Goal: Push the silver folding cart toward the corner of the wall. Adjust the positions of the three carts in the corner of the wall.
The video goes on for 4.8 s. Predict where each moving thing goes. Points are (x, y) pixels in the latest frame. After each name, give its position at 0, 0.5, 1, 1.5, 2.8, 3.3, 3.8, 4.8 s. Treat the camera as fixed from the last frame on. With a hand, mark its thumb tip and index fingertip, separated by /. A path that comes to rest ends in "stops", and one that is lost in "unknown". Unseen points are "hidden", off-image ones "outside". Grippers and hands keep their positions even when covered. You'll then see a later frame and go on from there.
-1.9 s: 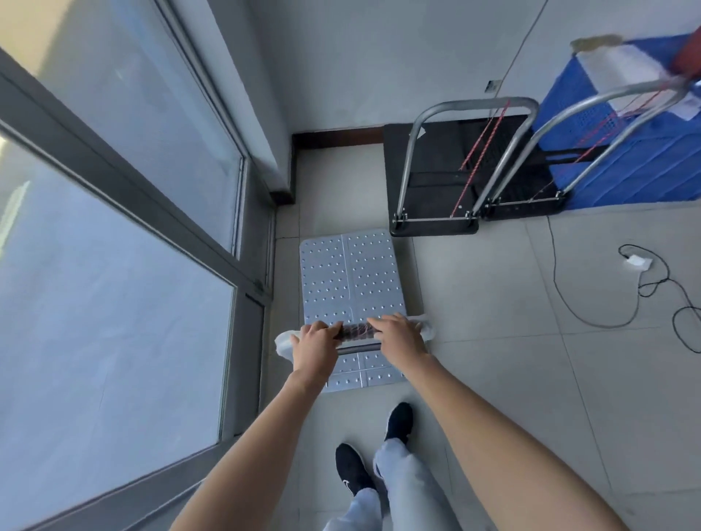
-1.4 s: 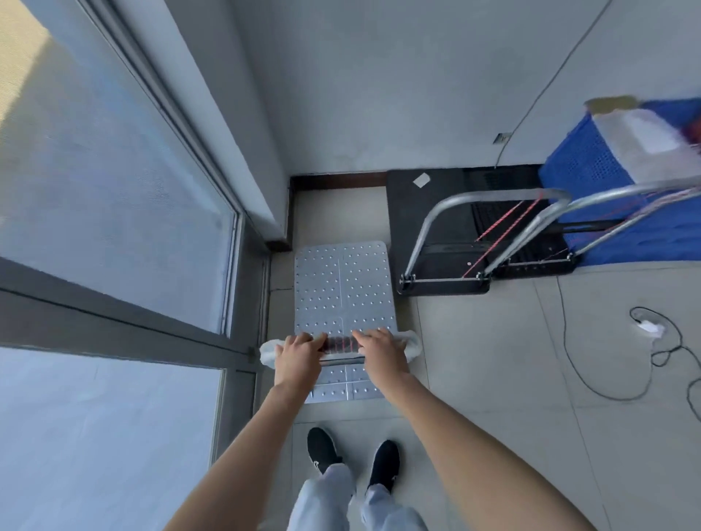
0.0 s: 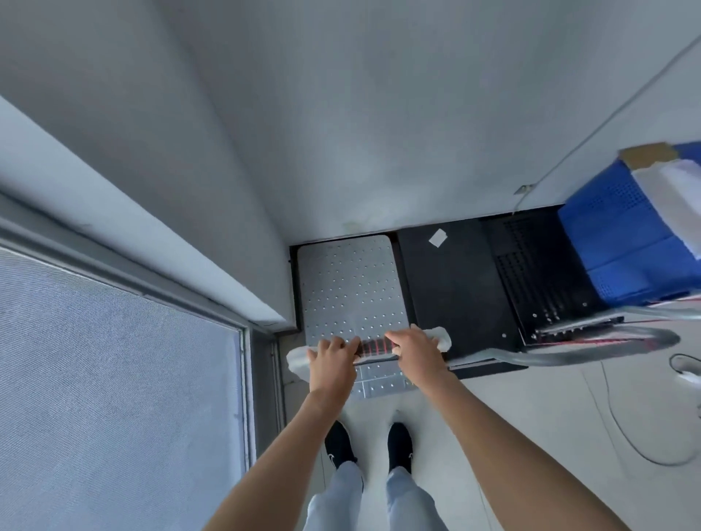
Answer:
black cart with white sticker: (455, 293) (455, 293) (455, 293) (455, 293) (470, 292) (477, 299) (472, 292) (476, 293)
left hand: (343, 359)/(353, 342) (359, 358)/(362, 342) (510, 335)/(505, 314) (665, 357)/(634, 335) (607, 358)/(602, 349) (632, 377)/(628, 363) (615, 347)/(606, 333) outside
right hand: (408, 355)/(390, 343) (406, 351)/(395, 329) (541, 333)/(539, 306) (660, 351)/(654, 321) (635, 357)/(634, 345) (663, 378)/(661, 365) (650, 344)/(643, 326) outside

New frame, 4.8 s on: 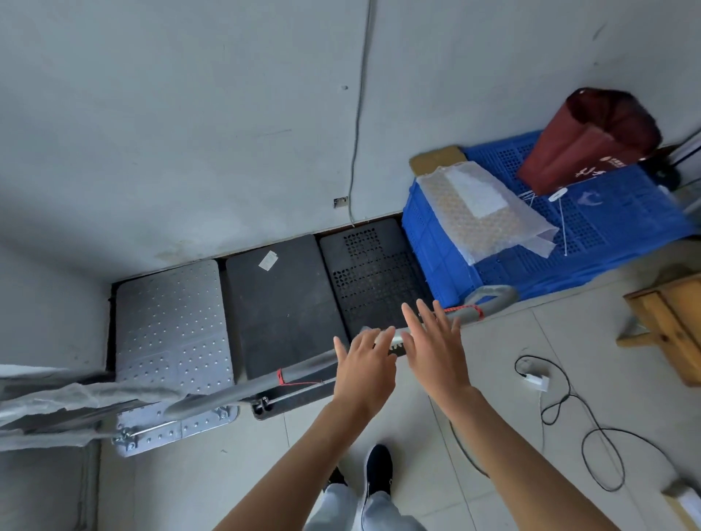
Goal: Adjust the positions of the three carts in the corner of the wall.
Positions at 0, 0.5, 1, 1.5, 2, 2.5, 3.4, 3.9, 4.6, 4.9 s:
black perforated cart: (375, 282) (375, 282) (443, 266) (442, 267) (443, 271) (380, 283) stops
left hand: (388, 353)/(393, 326) (464, 326)/(447, 308) (464, 336)/(451, 324) (451, 328)/(445, 312) (466, 315)/(445, 299) (332, 346)/(325, 326) (236, 397)/(225, 388) (241, 391)/(228, 383) (116, 413)/(112, 376) outside
right hand: (407, 341)/(410, 309) (460, 329)/(462, 305) (478, 332)/(475, 313) (474, 313)/(471, 296) (471, 315)/(467, 298) (387, 356)/(382, 336) (278, 385)/(296, 376) (282, 379)/(300, 371) (141, 399)/(150, 364) outside

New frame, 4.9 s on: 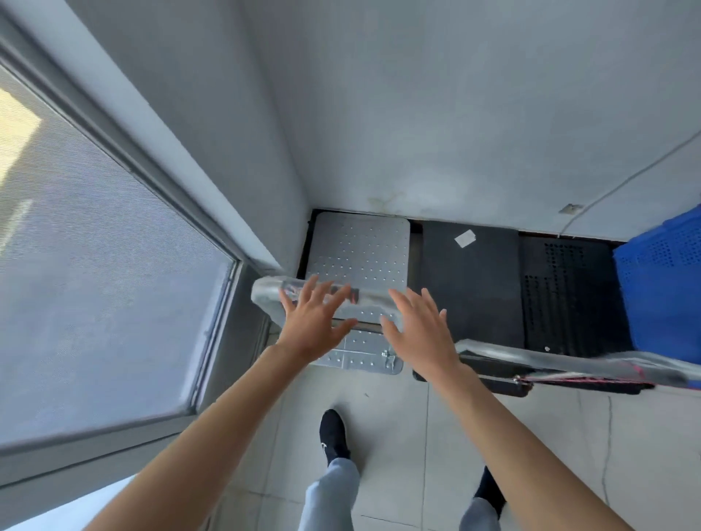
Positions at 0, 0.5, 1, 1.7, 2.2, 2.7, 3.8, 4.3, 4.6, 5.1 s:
silver folding cart: (355, 284) (355, 284) (358, 287) (366, 286) (367, 286) (367, 284) (373, 286) stops
left hand: (354, 319)/(348, 283) (319, 304)/(307, 279) (332, 312)/(317, 298) (340, 323)/(325, 304) (347, 299)/(332, 279) (344, 300)/(330, 278) (587, 363)/(570, 349) outside/(696, 350) outside outside
right hand: (385, 316)/(393, 289) (343, 304)/(359, 283) (371, 309)/(371, 300) (369, 321)/(378, 312) (372, 304)/(383, 293) (370, 305)/(384, 283) (615, 398)/(606, 346) outside outside outside

